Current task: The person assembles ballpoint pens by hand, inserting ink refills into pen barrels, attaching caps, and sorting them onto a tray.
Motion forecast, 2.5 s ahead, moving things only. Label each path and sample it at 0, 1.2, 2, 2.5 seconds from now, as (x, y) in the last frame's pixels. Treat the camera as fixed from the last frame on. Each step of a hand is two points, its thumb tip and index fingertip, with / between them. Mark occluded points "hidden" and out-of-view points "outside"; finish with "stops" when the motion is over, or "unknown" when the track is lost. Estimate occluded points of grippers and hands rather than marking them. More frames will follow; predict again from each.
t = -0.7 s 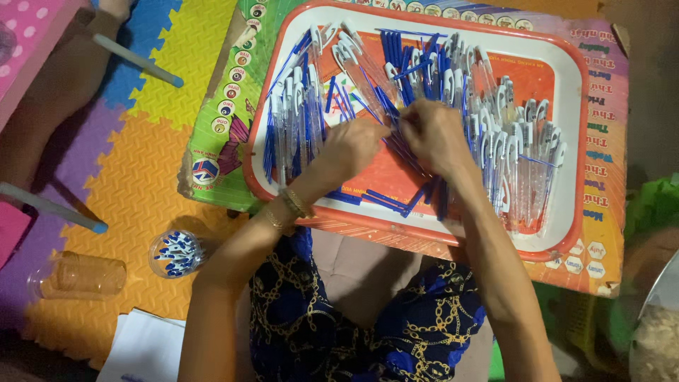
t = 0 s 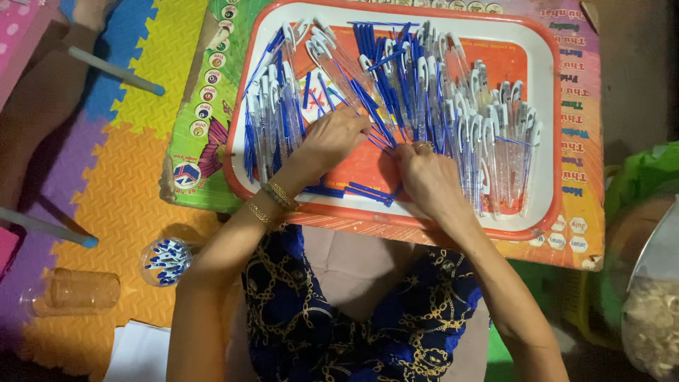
thin blue ink refill: (373, 138) (379, 112) (384, 111) (389, 114)
left hand: (364, 136)/(364, 136) (375, 100)/(376, 99) (390, 111)/(395, 108) (392, 123)/(391, 132)
right hand: (401, 165)/(399, 161) (401, 146)/(399, 138) (398, 148)/(395, 138) (388, 141)/(389, 134)

